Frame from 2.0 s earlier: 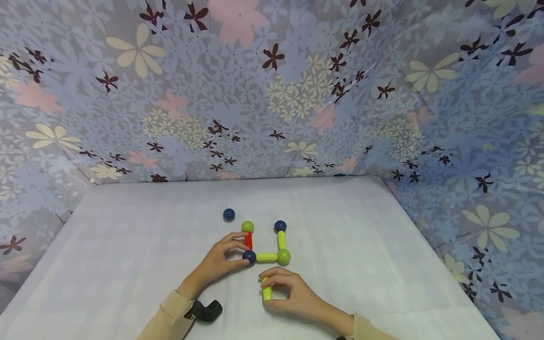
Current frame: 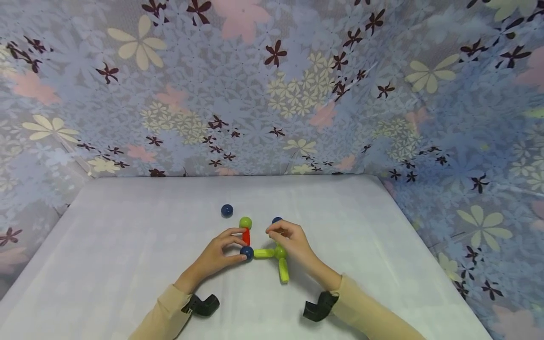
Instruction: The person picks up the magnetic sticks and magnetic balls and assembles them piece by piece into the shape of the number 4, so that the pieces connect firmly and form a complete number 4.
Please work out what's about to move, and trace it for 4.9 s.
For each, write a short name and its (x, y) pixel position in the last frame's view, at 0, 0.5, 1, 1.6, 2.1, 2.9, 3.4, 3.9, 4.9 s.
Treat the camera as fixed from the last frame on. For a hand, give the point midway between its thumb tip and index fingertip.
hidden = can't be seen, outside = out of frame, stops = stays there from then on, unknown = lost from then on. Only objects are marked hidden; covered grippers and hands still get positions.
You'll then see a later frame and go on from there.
dark blue magnetic ball: (227, 211) (227, 211) (226, 212) (227, 211) (226, 211) (233, 216) (246, 229) (268, 249) (290, 287)
right hand: (274, 231) (239, 204) (231, 203) (230, 208) (230, 209) (238, 213) (250, 226) (271, 247) (293, 285)

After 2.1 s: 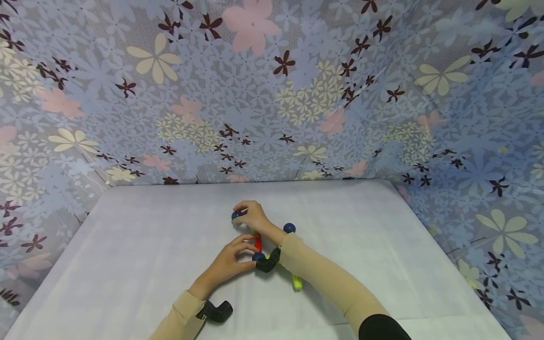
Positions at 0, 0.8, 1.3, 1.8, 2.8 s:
dark blue magnetic ball: (237, 217) (244, 222) (257, 235) (280, 255) (302, 293)
right hand: (241, 215) (249, 219) (262, 232) (283, 253) (305, 291)

